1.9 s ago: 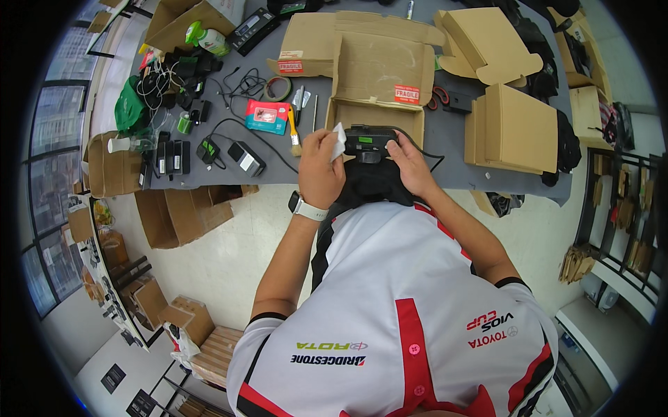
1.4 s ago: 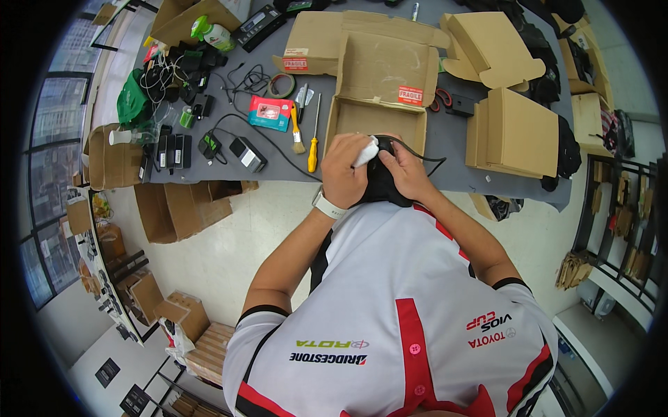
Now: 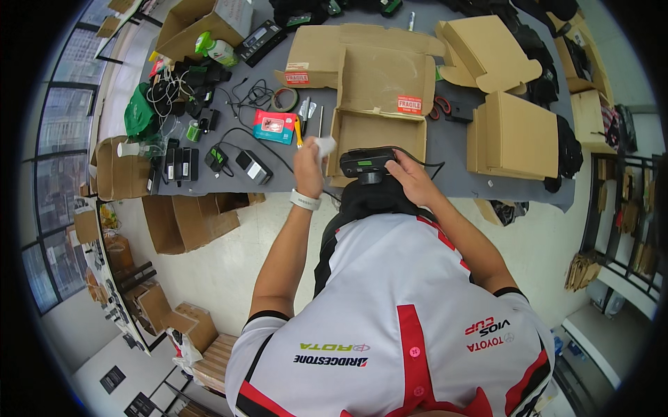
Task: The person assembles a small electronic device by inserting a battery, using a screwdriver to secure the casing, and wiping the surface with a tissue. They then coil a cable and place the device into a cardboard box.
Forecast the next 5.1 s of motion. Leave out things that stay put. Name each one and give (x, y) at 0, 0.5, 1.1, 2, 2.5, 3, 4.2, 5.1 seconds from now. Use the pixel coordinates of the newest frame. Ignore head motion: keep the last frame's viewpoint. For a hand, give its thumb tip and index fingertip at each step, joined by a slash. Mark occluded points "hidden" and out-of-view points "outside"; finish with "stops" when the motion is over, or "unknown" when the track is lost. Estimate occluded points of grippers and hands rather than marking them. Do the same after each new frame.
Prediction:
black electronic device with attached cap: (367, 164) (378, 160) (385, 159) (394, 172) (403, 183) (401, 193) (401, 210) (402, 228)
white tissue: (324, 147) (357, 156) (277, 125) stops
black cable: (436, 166) (436, 166) (436, 166) (298, 173) (310, 183) (301, 183) (295, 155) (288, 183)
left hand: (315, 144)/(329, 147) (380, 167)/(370, 151) (264, 116)/(275, 118) (398, 180)/(393, 160) (403, 191)/(394, 170) (259, 166)/(271, 167) (232, 163)/(236, 162) (226, 199)/(235, 202)
right hand: (387, 162)/(379, 150) (396, 150)/(396, 137) (392, 151)/(393, 145) (404, 153)/(404, 150) (444, 177)/(443, 168) (402, 206)/(404, 184) (400, 218)/(410, 216) (399, 237)/(410, 229)

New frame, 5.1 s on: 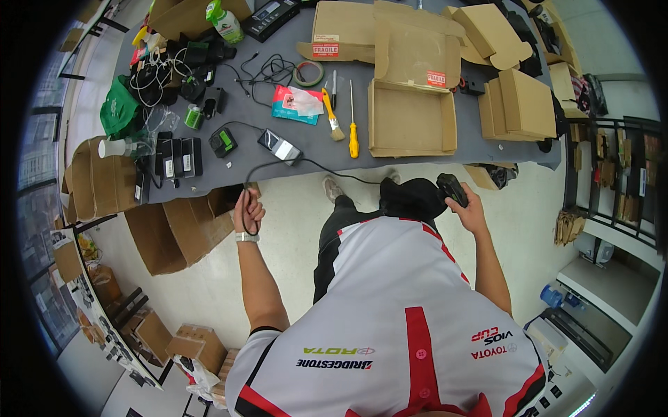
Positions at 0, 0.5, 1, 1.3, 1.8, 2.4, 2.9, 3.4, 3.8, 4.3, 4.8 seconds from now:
black electronic device with attached cap: (449, 190) (448, 131) (437, 128) stops
black cable: (313, 164) (374, 219) (377, 229) (420, 246) (401, 256) (399, 237) (411, 253) (403, 265) (390, 245) (406, 235) (391, 262)
left hand: (242, 191)/(253, 193) (301, 247)/(306, 255) (298, 281)/(300, 280) (402, 247)/(396, 230) (390, 264)/(394, 257) (414, 267)/(412, 267) (329, 265)/(327, 262) (354, 279)/(353, 277) (394, 284)/(396, 284) (352, 262)/(351, 261) (356, 283)/(355, 281)
right hand: (446, 200)/(451, 191) (450, 129)/(438, 139) (467, 144)/(454, 162) (471, 186)/(463, 216) (418, 272)/(419, 265) (413, 279)/(408, 272) (437, 275)/(434, 285) (417, 289)/(419, 285) (390, 279)/(394, 271) (431, 260)/(419, 273) (392, 292)/(402, 282)

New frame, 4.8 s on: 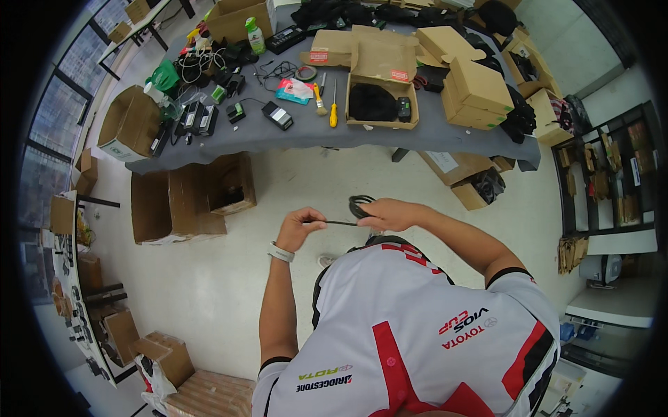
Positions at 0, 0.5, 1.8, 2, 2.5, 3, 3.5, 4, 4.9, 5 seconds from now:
black cable: (361, 206) (372, 166) (371, 193) (379, 189) (377, 186) (371, 187) (376, 179) stops
left hand: (324, 223)/(323, 222) (348, 219)/(356, 228) (330, 179)/(331, 178) (355, 180)/(356, 182) (355, 184)/(375, 188) (351, 169)/(349, 160) (348, 159)/(350, 160) stops
right hand: (360, 225)/(371, 221) (376, 161)/(366, 169) (400, 172)/(401, 193) (401, 169)/(404, 188) (396, 164)/(400, 183) (388, 164)/(393, 183) (392, 156)/(398, 175) stops

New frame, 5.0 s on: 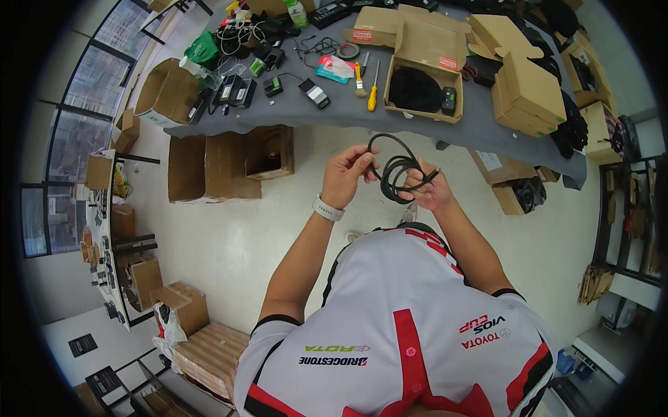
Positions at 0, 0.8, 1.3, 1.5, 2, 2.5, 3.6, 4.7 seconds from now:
black cable: (399, 177) (400, 167) (376, 161) (349, 167) (317, 186) (331, 190) (348, 165) (373, 119)
left hand: (367, 155)/(378, 155) (378, 149)/(386, 148) (364, 156)/(375, 166) (331, 166)/(343, 175) (294, 184)/(299, 190) (319, 191)/(319, 198) (335, 168)/(338, 166) (343, 188)/(342, 189)
right hand: (421, 153)/(422, 177) (421, 140)/(424, 160) (388, 134)/(383, 152) (357, 143)/(345, 156) (301, 172)/(302, 180) (321, 189)/(316, 184) (345, 160)/(345, 163) (376, 131)/(385, 121)

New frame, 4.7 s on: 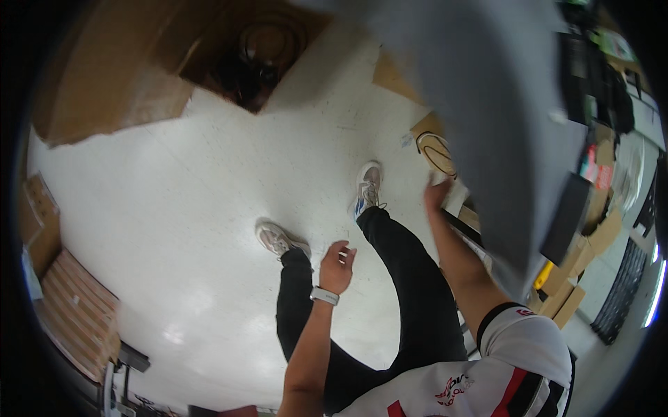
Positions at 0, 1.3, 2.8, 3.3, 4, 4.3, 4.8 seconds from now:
black power adapter with white label: (567, 217) (567, 217) (571, 200) (557, 233) stops
left hand: (354, 252)/(346, 244) (632, 156)/(581, 116) unknown

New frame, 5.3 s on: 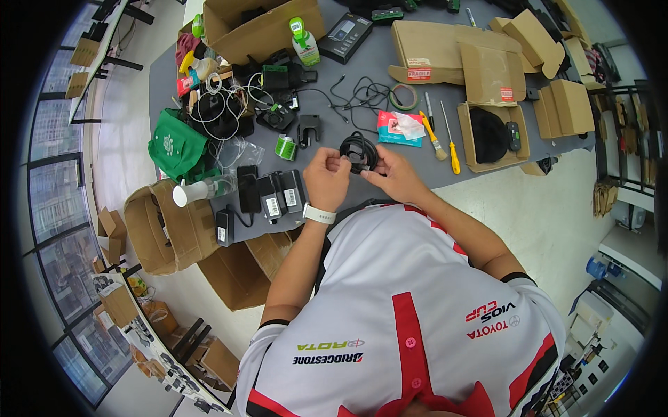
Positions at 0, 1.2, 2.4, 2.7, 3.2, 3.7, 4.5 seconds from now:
black cable: (358, 153) (396, 176) (415, 139) (427, 132) (422, 137) (416, 179) (431, 253)
left hand: (344, 157)/(341, 160) (371, 169)/(371, 162) (397, 159)/(394, 148) (400, 154)/(396, 144) (393, 152)/(387, 146) (382, 170)/(380, 165) (407, 204)/(403, 201)
right hand: (364, 173)/(364, 161) (386, 174)/(384, 160) (413, 146)/(405, 134) (420, 148)/(412, 131) (424, 144)/(422, 138) (425, 186)/(426, 177) (503, 189)/(489, 195)

